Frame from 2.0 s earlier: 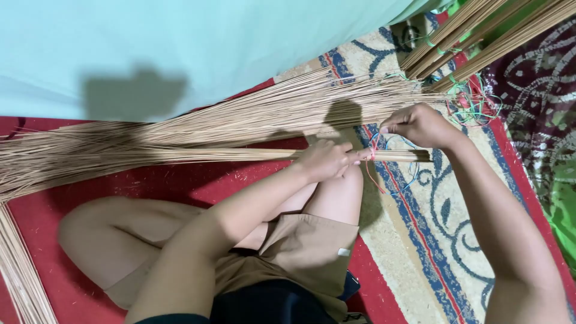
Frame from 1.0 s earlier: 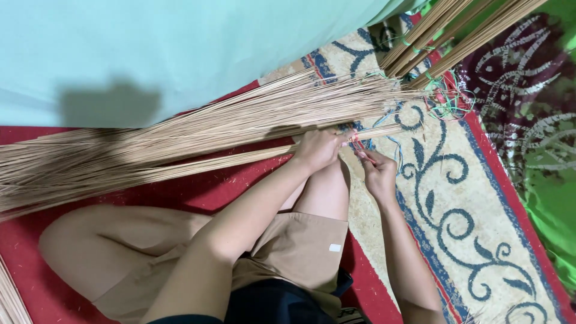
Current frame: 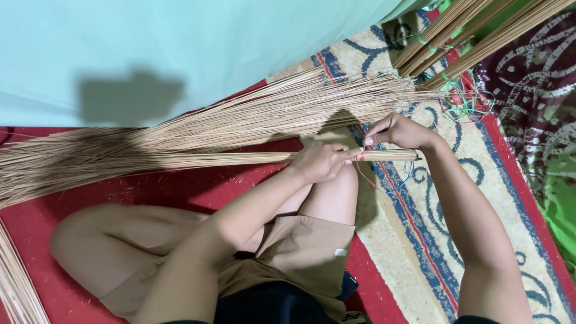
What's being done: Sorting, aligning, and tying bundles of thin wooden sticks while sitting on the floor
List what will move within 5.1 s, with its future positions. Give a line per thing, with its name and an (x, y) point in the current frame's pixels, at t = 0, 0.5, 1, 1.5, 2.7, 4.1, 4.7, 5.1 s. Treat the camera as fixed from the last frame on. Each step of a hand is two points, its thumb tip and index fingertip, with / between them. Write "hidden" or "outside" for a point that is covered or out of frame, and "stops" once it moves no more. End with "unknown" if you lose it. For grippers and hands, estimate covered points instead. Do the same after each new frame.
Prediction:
thin stick bundle with red tie: (212, 159) (214, 162) (211, 165) (210, 184) (213, 180) (214, 178) stops
red string: (362, 155) (364, 134) (353, 140) (350, 141) (348, 138) (348, 140) (347, 134) (347, 131)
left hand: (348, 158)/(366, 151) (349, 140)/(364, 130) (345, 145)/(352, 142) (346, 140)/(350, 136) (345, 139)/(345, 139) (344, 137)/(342, 135) (343, 136)/(345, 135) (346, 135)/(348, 133)
right hand: (365, 142)/(361, 141) (363, 139)/(369, 141) (353, 144)/(354, 143) (352, 143)/(355, 143) (350, 140)/(351, 133) stops

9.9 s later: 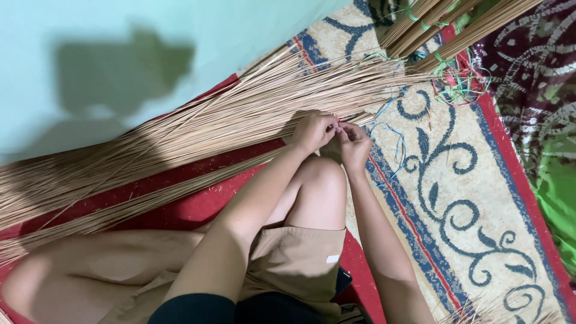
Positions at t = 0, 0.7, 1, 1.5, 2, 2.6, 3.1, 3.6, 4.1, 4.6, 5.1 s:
thin stick bundle with red tie: (189, 186) (189, 186) (189, 186) (187, 189) (188, 187) (189, 186) (189, 187) (185, 189) (177, 187) (171, 188) (209, 171)
red string: (338, 124) (343, 131) (342, 131) (342, 133) (347, 134) (347, 132) (347, 132) outside stops
left hand: (333, 129)/(334, 128) (333, 129)/(332, 131) (332, 129)/(332, 131) (332, 133)/(332, 134) (332, 134)/(332, 136) (335, 134)/(331, 137) (332, 133)/(328, 131) (316, 146)/(321, 131) (269, 161)/(270, 151) (258, 159)/(258, 154) (164, 192)/(161, 182)
right hand: (338, 129)/(339, 124) (337, 131)/(338, 128) (335, 132)/(337, 131) (338, 136)/(335, 135) (332, 136)/(333, 136) (335, 139)/(340, 133) (336, 139)/(337, 137) (343, 147)/(348, 137) (333, 144)/(331, 135) (342, 139)/(340, 131) (409, 127)/(401, 119)

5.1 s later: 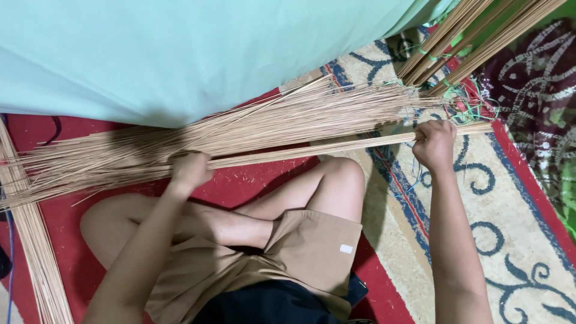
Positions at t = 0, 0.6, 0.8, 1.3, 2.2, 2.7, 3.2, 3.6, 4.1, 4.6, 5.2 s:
thin stick bundle with red tie: (248, 159) (253, 161) (251, 159) (245, 153) (205, 206) (183, 193) (143, 246) (129, 253) (114, 209) (296, 8) outside
left hand: (209, 172)/(207, 166) (167, 183)/(156, 158) (185, 179)/(172, 150) (158, 160)/(155, 159) (83, 275)/(36, 296) (235, 223)/(207, 190) (180, 215)/(196, 235) (125, 231)/(152, 252) (109, 210)/(126, 212) (356, 74)/outside outside
right hand: (423, 139)/(415, 132) (431, 143)/(421, 143) (428, 144)/(417, 140) (466, 141)/(458, 148) (404, 159)/(386, 154) (400, 166)/(383, 160) (290, 219)/(289, 209) (301, 205)/(299, 192) (315, 200)/(310, 190) (357, 150)/(349, 142) (448, 86)/(447, 73)

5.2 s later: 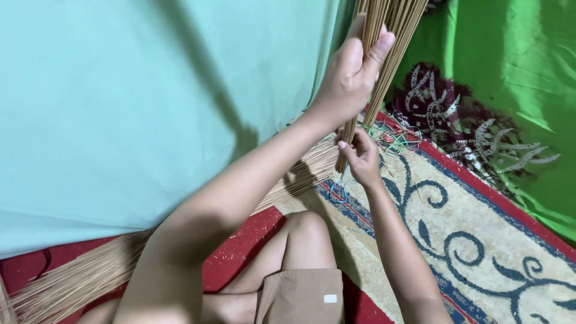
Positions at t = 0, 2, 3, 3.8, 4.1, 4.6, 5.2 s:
thin stick bundle with red tie: (371, 36) (369, 65) (371, 69) (363, 74) stops
right hand: (341, 141)/(339, 132) (360, 96)/(366, 92) (356, 99)/(364, 96) (353, 100)/(361, 102) stops

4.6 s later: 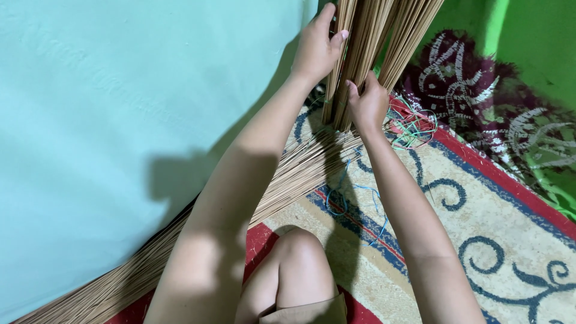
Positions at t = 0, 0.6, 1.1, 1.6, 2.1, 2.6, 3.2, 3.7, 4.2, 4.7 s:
left hand: (346, 30)/(338, 21) (342, 30)/(336, 21) (344, 39)/(338, 17) (331, 73)/(330, 54) (326, 78)/(326, 70) (322, 87)/(322, 80) (301, 124)/(300, 123) (205, 237)/(202, 231) (175, 261)/(168, 252) (162, 271)/(166, 270)
right hand: (348, 80)/(363, 89) (351, 80)/(361, 90) (350, 81)/(361, 84) (367, 94)/(373, 87) (382, 78)/(401, 72) (375, 80)/(388, 64) (371, 109)/(397, 92) (236, 209)/(233, 202) (221, 221)/(219, 220) (237, 222)/(237, 219)

